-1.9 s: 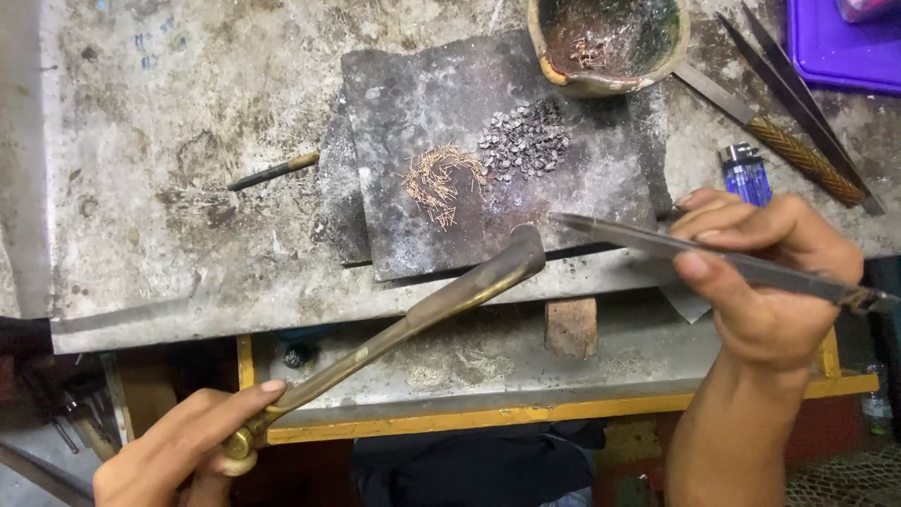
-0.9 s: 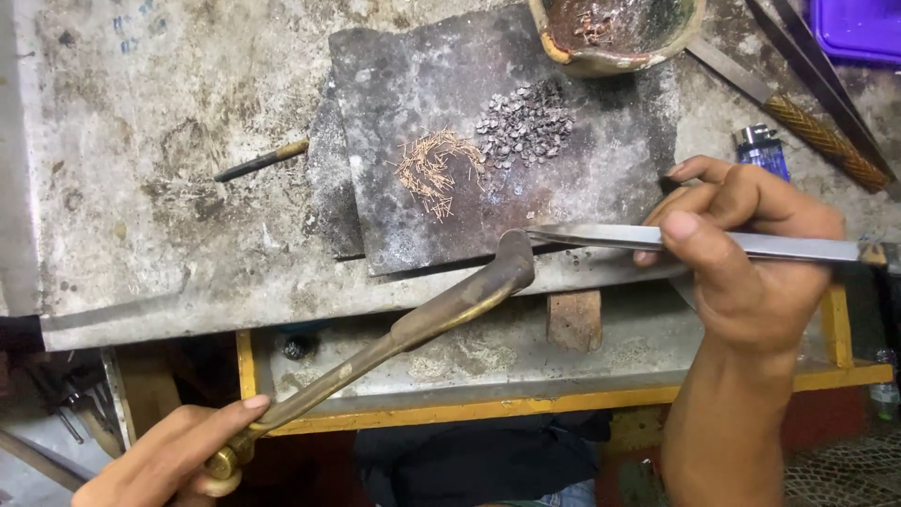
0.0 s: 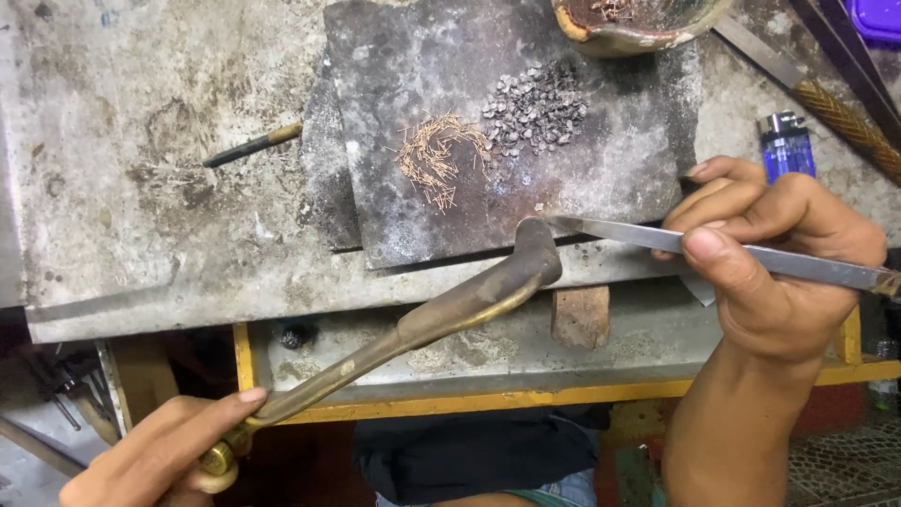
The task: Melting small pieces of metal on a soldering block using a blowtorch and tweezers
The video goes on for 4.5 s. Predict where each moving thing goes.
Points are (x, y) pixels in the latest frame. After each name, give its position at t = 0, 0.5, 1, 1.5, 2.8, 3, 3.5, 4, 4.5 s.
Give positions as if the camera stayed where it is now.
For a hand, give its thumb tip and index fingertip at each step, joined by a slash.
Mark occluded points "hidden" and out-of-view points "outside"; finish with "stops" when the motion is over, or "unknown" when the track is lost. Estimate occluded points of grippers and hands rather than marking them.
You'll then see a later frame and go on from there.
brass blowtorch: (404, 334) (383, 341) (409, 355) (368, 346) (349, 351) (353, 349) (389, 354) (403, 358) (409, 348)
long steel tweezers: (732, 253) (730, 253) (727, 255) (751, 232) (757, 249) (731, 258) (739, 255) (737, 273) (734, 275)
left hand: (195, 463)/(263, 394) (207, 498)/(237, 402) (222, 480)/(260, 405) (198, 506)/(220, 406) (188, 480)/(215, 409) (203, 487)/(221, 409) (207, 478)/(250, 407) (216, 478)/(258, 404) (230, 474)/(261, 395)
right hand: (691, 229)/(731, 243) (691, 232)/(733, 247) (697, 236)/(737, 250) (729, 206)/(773, 235) (711, 233)/(746, 237) (681, 244)/(725, 249) (684, 246)/(729, 248) (689, 280)/(727, 271) (690, 285)/(718, 266)

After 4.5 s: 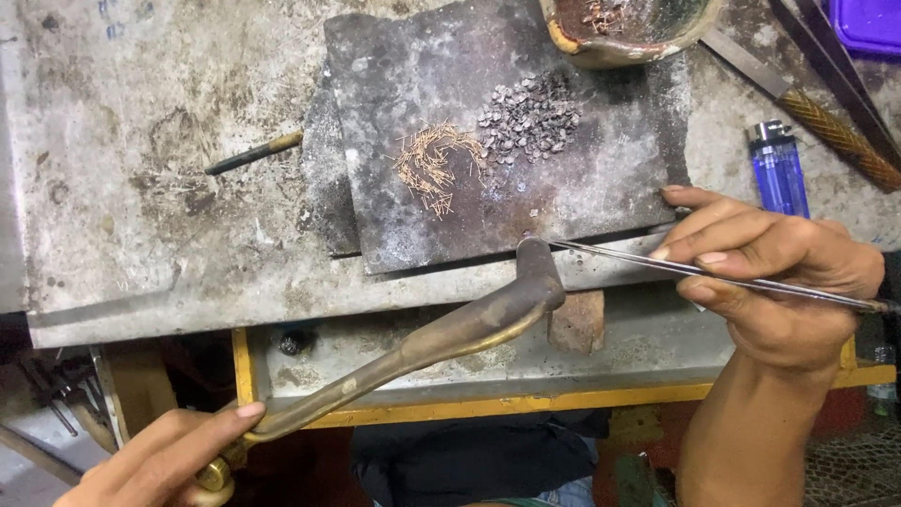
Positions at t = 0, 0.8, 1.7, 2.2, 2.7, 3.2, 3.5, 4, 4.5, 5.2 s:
long steel tweezers: (725, 277) (721, 276) (705, 272) (704, 272) (705, 273) (706, 275) (712, 275) (707, 271) (704, 269) (700, 268)
left hand: (231, 478)/(262, 398) (233, 470)/(265, 396) (231, 483)/(263, 407) (221, 485)/(263, 401) (226, 481)/(264, 397) (218, 496)/(252, 414) (225, 502)/(258, 407) (226, 494)/(262, 401) (231, 493)/(263, 399) (229, 483)/(265, 403)

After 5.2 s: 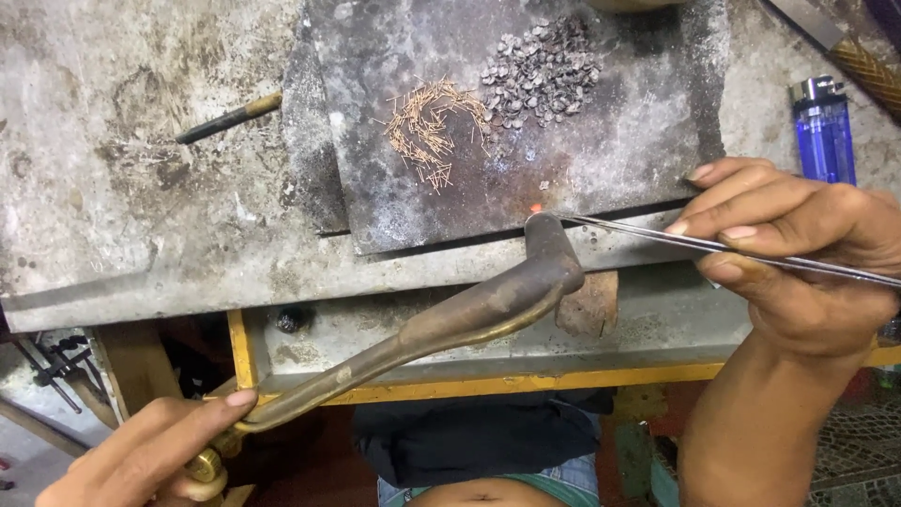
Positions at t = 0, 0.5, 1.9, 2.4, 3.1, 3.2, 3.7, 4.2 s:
brass blowtorch: (408, 335) (406, 337) (330, 340) (287, 328) (298, 335) (305, 334) (369, 346) (400, 337)
long steel tweezers: (732, 249) (734, 250) (759, 232) (897, 41) (757, 247) (756, 250) (743, 259) (737, 257)
left hand: (219, 474)/(253, 391) (230, 487)/(252, 386) (194, 500)/(190, 391) (168, 483)/(173, 396) (184, 495)/(180, 393) (188, 492)/(188, 395) (205, 497)/(226, 403) (218, 480)/(248, 396)
right hand: (705, 261)/(749, 247) (705, 261)/(746, 247) (739, 247)/(782, 231) outside (694, 243)/(750, 229) (692, 253)/(749, 237) (680, 267)/(733, 248) (684, 259)/(736, 246)

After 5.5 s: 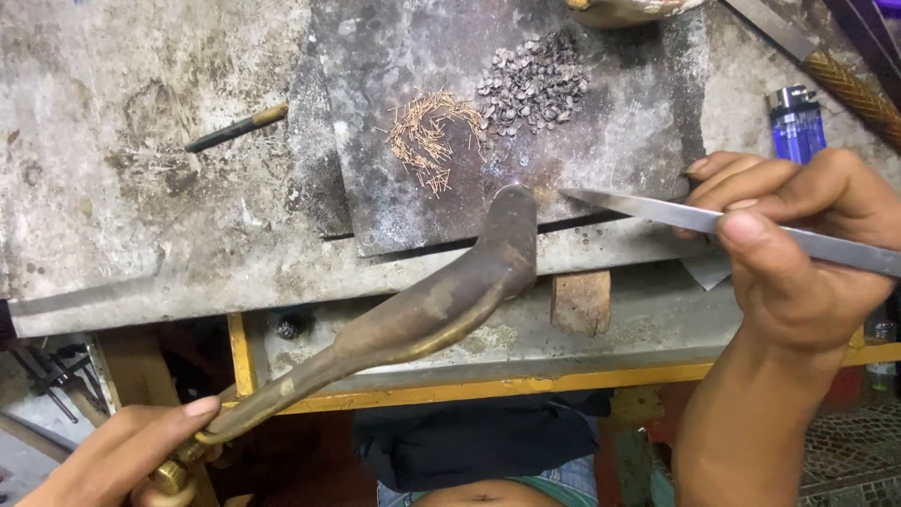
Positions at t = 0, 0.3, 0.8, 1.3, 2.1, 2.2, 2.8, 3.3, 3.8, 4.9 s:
brass blowtorch: (352, 348) (343, 349) (346, 348) (346, 349) (323, 351) (327, 352) (396, 346) (404, 339) stops
long steel tweezers: (735, 228) (745, 234) (743, 229) (743, 231) (766, 76) (774, 149) (735, 240) (723, 240) (723, 240) (709, 238)
left hand: (183, 503)/(206, 400) (176, 503)/(201, 400) (183, 505)/(205, 397) (182, 500)/(208, 396) (181, 500)/(196, 400) outside/(201, 405) (216, 482)/(247, 402) (220, 472)/(253, 398) (206, 452)/(257, 393) (244, 486)/(255, 392)
right hand: (730, 215)/(767, 219) (750, 218)/(780, 231) (741, 207)/(773, 230) (738, 214)/(774, 238) (668, 83)/(682, 131) (707, 122)/(789, 138) (696, 249)/(727, 238) (698, 253)/(733, 240) (694, 252)/(735, 235) (688, 249)/(726, 236)

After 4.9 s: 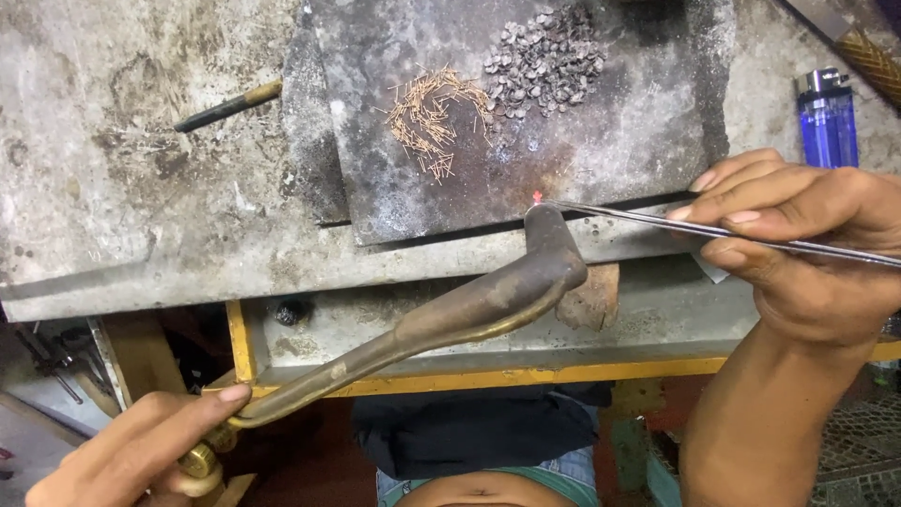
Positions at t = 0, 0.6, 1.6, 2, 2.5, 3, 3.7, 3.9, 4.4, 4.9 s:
brass blowtorch: (404, 332) (391, 345) (387, 344) (367, 349) (307, 361) (282, 334) (294, 333) (298, 330) (333, 341) (377, 349)
long steel tweezers: (729, 234) (732, 235) (731, 235) (731, 238) (740, 238) outside (745, 217) (741, 212) (733, 244) (741, 253)
left hand: (240, 477)/(251, 383) (225, 485)/(253, 386) (187, 489)/(225, 401) (182, 490)/(214, 401) (172, 499)/(173, 398) (150, 486)/(157, 394) (173, 497)/(172, 383) (167, 486)/(178, 382) (174, 502)/(194, 389) (190, 487)/(225, 397)
right hand: (706, 245)/(748, 232) (706, 250)/(753, 236) (706, 250)/(754, 234) (704, 254)/(748, 235) (707, 252)/(750, 238) outside (677, 203)/(734, 202) (663, 195)/(719, 188) (683, 245)/(720, 233) (671, 258)/(716, 243)

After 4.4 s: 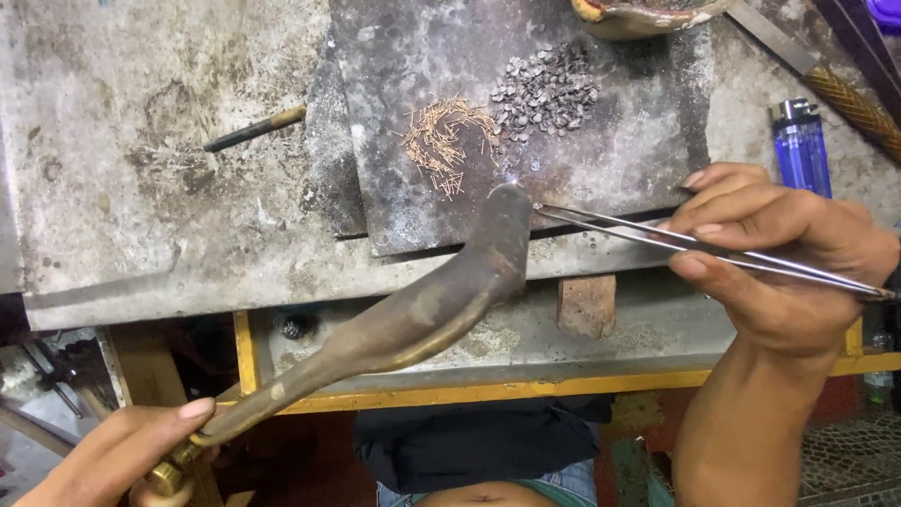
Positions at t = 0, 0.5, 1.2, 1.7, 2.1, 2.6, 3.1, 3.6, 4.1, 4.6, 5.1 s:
brass blowtorch: (342, 351) (385, 358) (401, 350) (394, 352) (400, 353) (409, 348) (383, 352) (369, 352) (369, 349) (376, 354) (399, 354)
long steel tweezers: (718, 253) (725, 261) (721, 257) (719, 264) (711, 259) (716, 259) (746, 240) (747, 170) (748, 186) (719, 256) (727, 265)
left hand: outside/(208, 396) (204, 492)/(240, 403) (220, 486)/(255, 398) (218, 493)/(247, 399) (220, 483)/(255, 399) (236, 474)/(265, 391) (208, 496)/(236, 400) (201, 505)/(227, 404) (196, 501)/(226, 403) (202, 502)/(230, 405) (219, 484)/(253, 401)
right hand: (673, 255)/(706, 244) (663, 267)/(702, 252) (668, 263)/(713, 243) (664, 272)/(713, 256) (659, 268)/(705, 254) (665, 269)/(715, 254) (731, 255)/(781, 229) (709, 188)/(712, 163) (726, 195)/(747, 206) (677, 236)/(714, 243) (695, 264)/(728, 266)

